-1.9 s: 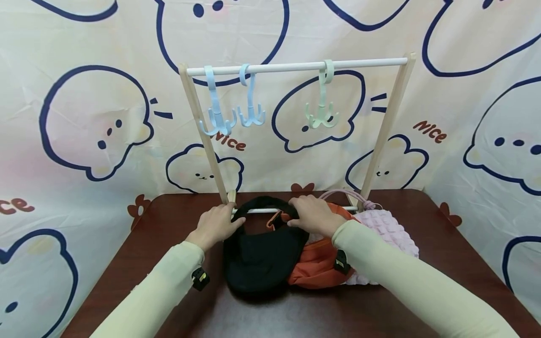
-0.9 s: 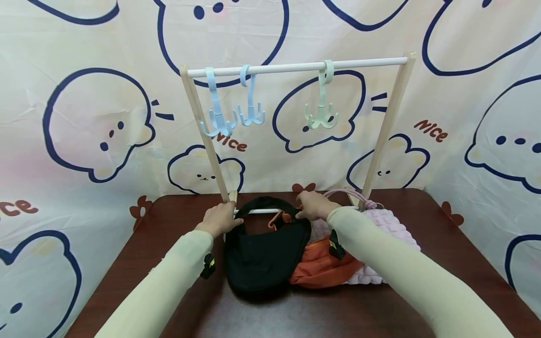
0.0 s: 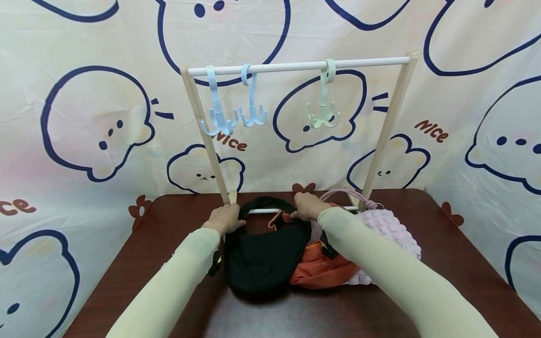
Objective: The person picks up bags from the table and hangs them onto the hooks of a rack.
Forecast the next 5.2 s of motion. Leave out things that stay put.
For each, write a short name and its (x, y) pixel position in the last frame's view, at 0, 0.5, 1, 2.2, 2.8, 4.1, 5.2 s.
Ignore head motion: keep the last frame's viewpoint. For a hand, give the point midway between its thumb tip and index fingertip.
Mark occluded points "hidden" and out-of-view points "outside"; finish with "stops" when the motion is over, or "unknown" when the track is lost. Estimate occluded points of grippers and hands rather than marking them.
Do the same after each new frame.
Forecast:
left hand: (236, 221) (237, 221) (236, 221) (233, 217) (232, 213) (227, 206) (218, 207)

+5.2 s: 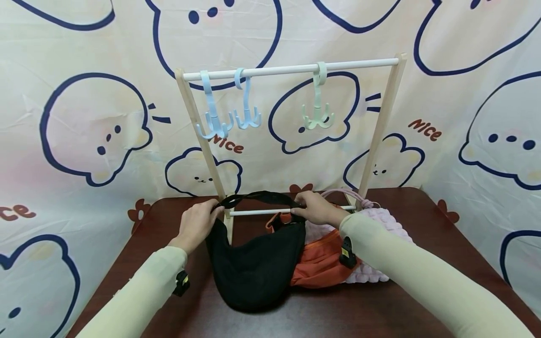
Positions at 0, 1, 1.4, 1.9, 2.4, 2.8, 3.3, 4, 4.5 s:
black crescent bag: (254, 269) (251, 270) (250, 270) (247, 269) (246, 266) (245, 260) (244, 254) (244, 246) (242, 242)
left hand: (216, 209) (209, 209) (205, 209) (202, 206) (198, 203) (194, 199) (191, 196) (189, 192) (187, 188)
right hand: (286, 209) (283, 211) (281, 210) (279, 211) (278, 208) (278, 204) (277, 197) (276, 189) (275, 187)

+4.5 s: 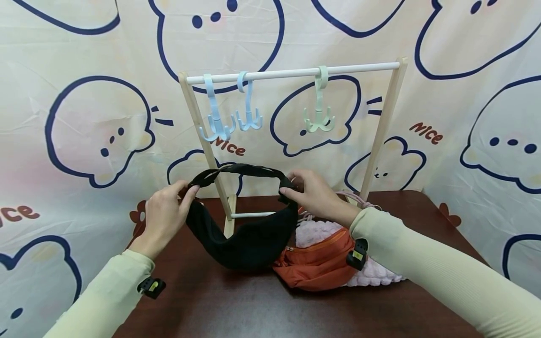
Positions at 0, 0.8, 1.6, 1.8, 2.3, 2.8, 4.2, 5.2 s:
black crescent bag: (243, 244) (242, 240) (240, 237) (240, 237) (239, 234) (236, 232) (233, 229) (232, 232)
left hand: (189, 190) (186, 185) (187, 179) (186, 178) (185, 175) (183, 169) (196, 160) (199, 161)
right hand: (277, 189) (273, 183) (270, 179) (271, 178) (269, 172) (265, 168) (253, 160) (250, 164)

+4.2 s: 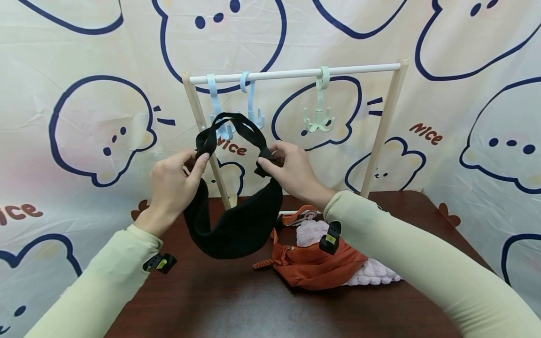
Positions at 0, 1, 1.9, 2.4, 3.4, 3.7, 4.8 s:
black crescent bag: (235, 228) (234, 231) (235, 232) (235, 235) (236, 237) stops
left hand: (198, 159) (202, 160) (202, 164) (202, 166) (203, 172) (203, 174) (203, 181)
right hand: (255, 159) (252, 164) (254, 169) (255, 171) (256, 177) (256, 178) (254, 184)

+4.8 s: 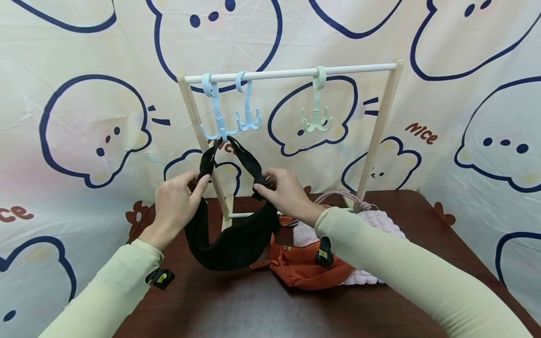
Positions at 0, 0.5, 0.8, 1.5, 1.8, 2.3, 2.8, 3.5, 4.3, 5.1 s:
black crescent bag: (232, 242) (232, 243) (231, 244) (231, 243) (232, 240) (233, 236) (234, 237) (235, 236) stops
right hand: (251, 185) (249, 187) (247, 189) (246, 194) (246, 195) (246, 194) (245, 194) (247, 193) (249, 187) (253, 183)

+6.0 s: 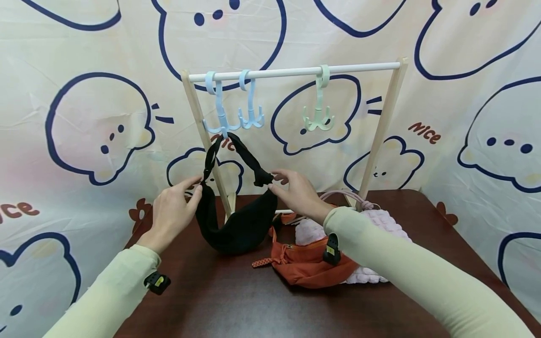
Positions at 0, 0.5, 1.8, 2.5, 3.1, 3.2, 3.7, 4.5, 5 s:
left hand: (195, 181) (192, 183) (198, 192) (210, 202) (223, 211) (226, 212) (242, 217) (257, 223) (265, 225)
right hand: (263, 178) (270, 180) (286, 194) (290, 201) (298, 206) (300, 206) (306, 208) (316, 206) (323, 205)

